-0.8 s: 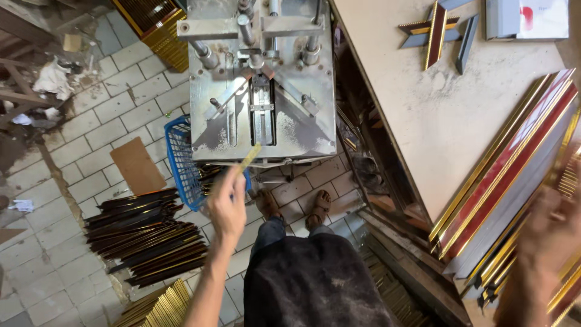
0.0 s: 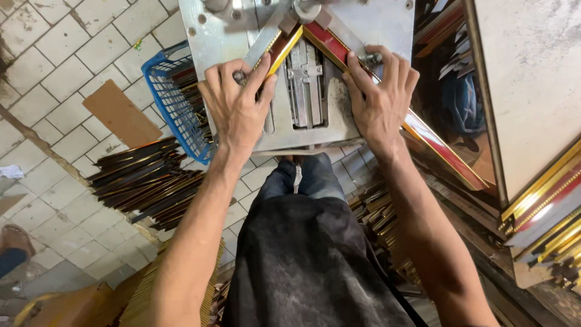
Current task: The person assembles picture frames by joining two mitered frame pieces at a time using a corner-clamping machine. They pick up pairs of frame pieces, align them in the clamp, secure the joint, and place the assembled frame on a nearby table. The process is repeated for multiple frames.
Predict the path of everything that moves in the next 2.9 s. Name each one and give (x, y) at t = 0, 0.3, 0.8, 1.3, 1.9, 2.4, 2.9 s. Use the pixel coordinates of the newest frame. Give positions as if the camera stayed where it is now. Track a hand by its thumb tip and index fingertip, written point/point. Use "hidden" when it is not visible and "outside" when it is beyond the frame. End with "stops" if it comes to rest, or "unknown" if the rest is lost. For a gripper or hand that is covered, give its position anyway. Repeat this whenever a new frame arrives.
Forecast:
short red and gold frame piece: (272, 59) (270, 58) (273, 48) (362, 23) outside outside hidden
long red and gold frame piece: (395, 107) (396, 108) (405, 110) (443, 101) outside stops
short red and gold frame piece: outside outside outside outside outside (457, 32) (261, 77)
long red and gold frame piece: outside outside outside outside outside outside (424, 152)
left hand: (275, 81)/(268, 58) (278, 80)/(266, 59) (274, 73)/(264, 56) (279, 152)/(268, 139) outside (393, 65)/(379, 42) (248, 94)/(253, 69)
right hand: (345, 75)/(350, 56) (347, 74)/(349, 53) (343, 67)/(347, 42) (455, 185)/(469, 169) (567, 126)/outside outside (368, 115)/(366, 90)

